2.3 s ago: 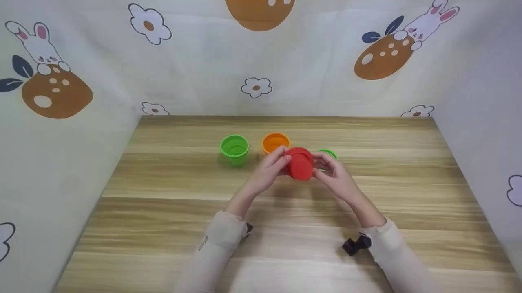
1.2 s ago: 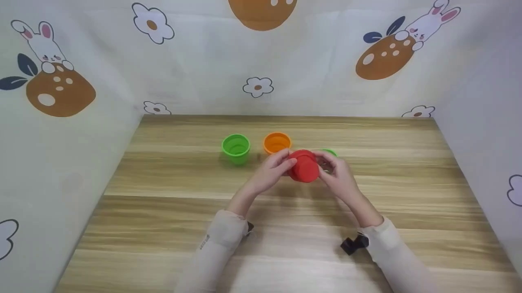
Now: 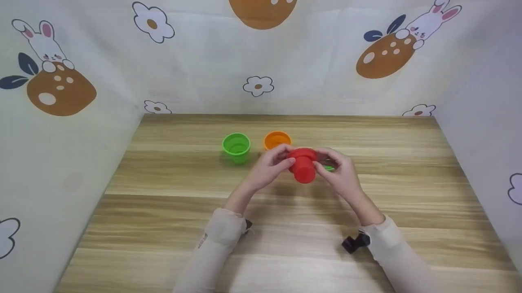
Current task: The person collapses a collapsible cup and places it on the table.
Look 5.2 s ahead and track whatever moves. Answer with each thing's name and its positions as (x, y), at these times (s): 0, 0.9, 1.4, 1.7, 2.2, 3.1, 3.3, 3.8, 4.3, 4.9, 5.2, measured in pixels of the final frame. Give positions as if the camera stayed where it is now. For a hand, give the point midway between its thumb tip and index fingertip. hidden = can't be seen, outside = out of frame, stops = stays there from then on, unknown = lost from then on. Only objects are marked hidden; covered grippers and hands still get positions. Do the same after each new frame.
red collapsible cup: (303, 164) (302, 164) (302, 160) (302, 157) stops

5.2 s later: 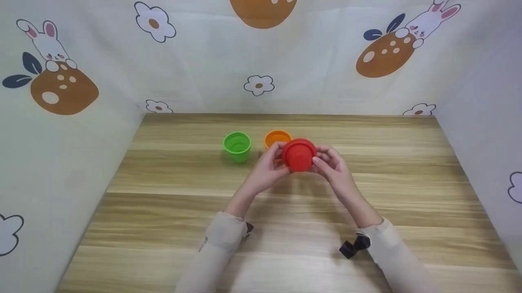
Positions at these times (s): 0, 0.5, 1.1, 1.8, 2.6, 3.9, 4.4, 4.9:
red collapsible cup: (299, 155) (300, 158) (299, 163) stops

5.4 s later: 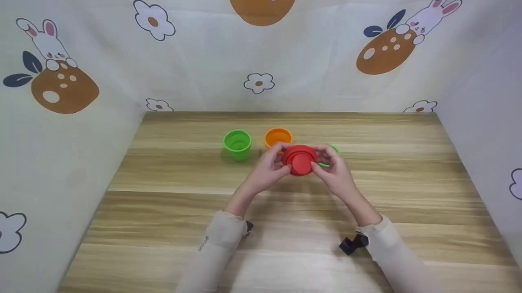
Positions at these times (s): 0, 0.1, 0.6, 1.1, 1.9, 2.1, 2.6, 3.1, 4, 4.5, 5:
left hand: (290, 160) (290, 160) (289, 158) (290, 159) (297, 158) (298, 159) (300, 163) (299, 162) (293, 161) stops

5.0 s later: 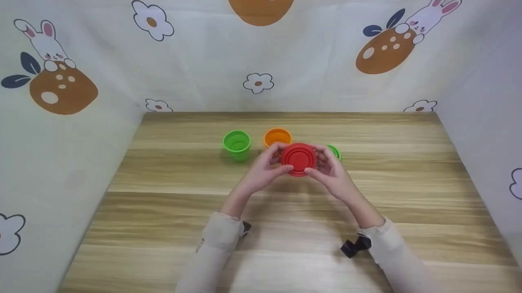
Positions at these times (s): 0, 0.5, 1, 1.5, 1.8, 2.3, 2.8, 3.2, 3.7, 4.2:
right hand: (303, 160) (305, 159) (307, 158) (308, 157) (309, 156) (310, 155) (309, 156) (309, 157) (311, 156) (314, 156)

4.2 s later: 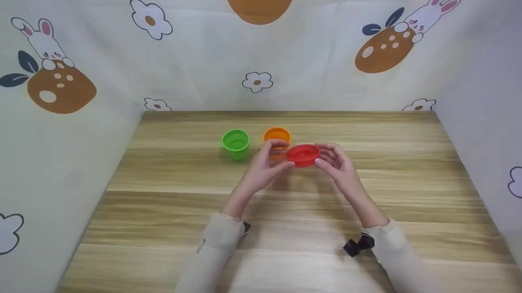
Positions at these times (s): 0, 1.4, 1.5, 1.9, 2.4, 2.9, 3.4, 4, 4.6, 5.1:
red collapsible cup: (303, 155) (305, 157) (304, 158) (304, 164) (304, 169) (302, 171) stops
left hand: (287, 156) (291, 159) (291, 160) (291, 165) (290, 171) (289, 174) (289, 174) (287, 178) stops
right hand: (313, 155) (314, 159) (314, 160) (312, 166) (310, 170) (308, 173) (307, 174) (309, 175) (309, 176) (313, 172)

